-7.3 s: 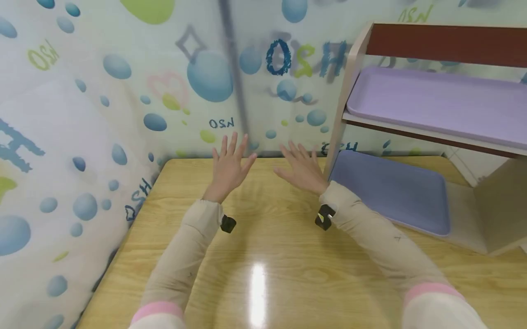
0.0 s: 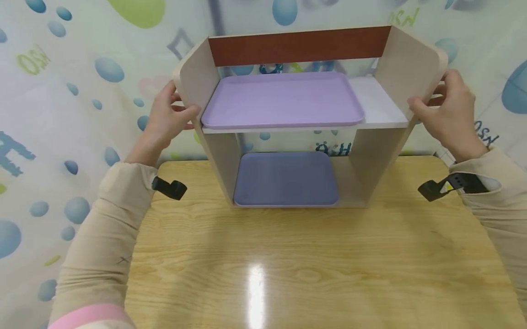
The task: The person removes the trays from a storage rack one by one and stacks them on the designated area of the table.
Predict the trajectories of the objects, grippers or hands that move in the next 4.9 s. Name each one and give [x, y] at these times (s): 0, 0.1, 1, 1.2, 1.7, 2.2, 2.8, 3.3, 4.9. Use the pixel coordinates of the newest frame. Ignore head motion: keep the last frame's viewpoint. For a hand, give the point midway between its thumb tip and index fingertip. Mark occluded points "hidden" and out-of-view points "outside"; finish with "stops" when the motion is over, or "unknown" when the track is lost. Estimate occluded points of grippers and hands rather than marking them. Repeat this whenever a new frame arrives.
right hand: [414, 85] [411, 85] [411, 87] [413, 87] [455, 61] [398, 78] [353, 99] [347, 101] [360, 102]

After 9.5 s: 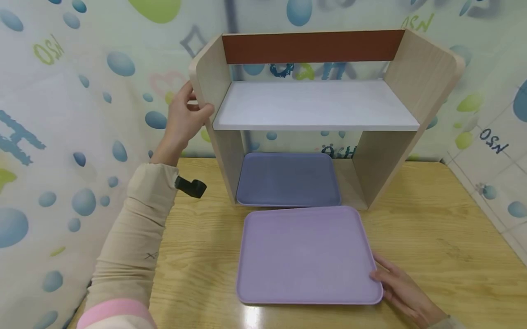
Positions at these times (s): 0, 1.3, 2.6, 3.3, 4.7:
right hand: [368, 265] [356, 266] [357, 239] [339, 202] [333, 192]

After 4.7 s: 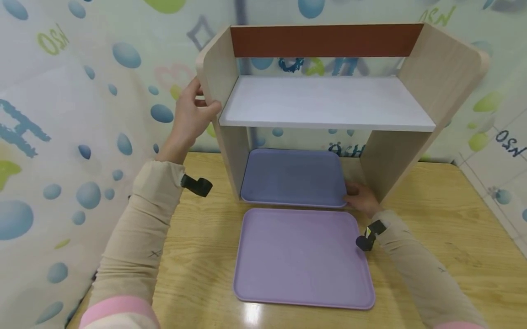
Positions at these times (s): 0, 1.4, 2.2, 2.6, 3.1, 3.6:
blue tray: [294, 177] [295, 178] [298, 180] [300, 181] [305, 182] [312, 182]
right hand: [340, 192] [341, 191] [344, 190] [344, 191] [355, 195] [362, 198]

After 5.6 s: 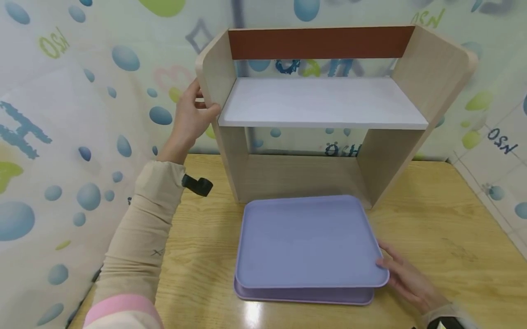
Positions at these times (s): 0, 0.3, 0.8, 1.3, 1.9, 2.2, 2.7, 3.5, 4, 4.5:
blue tray: [309, 241] [308, 245] [306, 251] [305, 250] [304, 250] [304, 250] stops
right hand: [373, 252] [373, 257] [373, 262] [371, 261] [367, 262] [366, 262] [363, 262] [364, 267] [364, 267] unknown

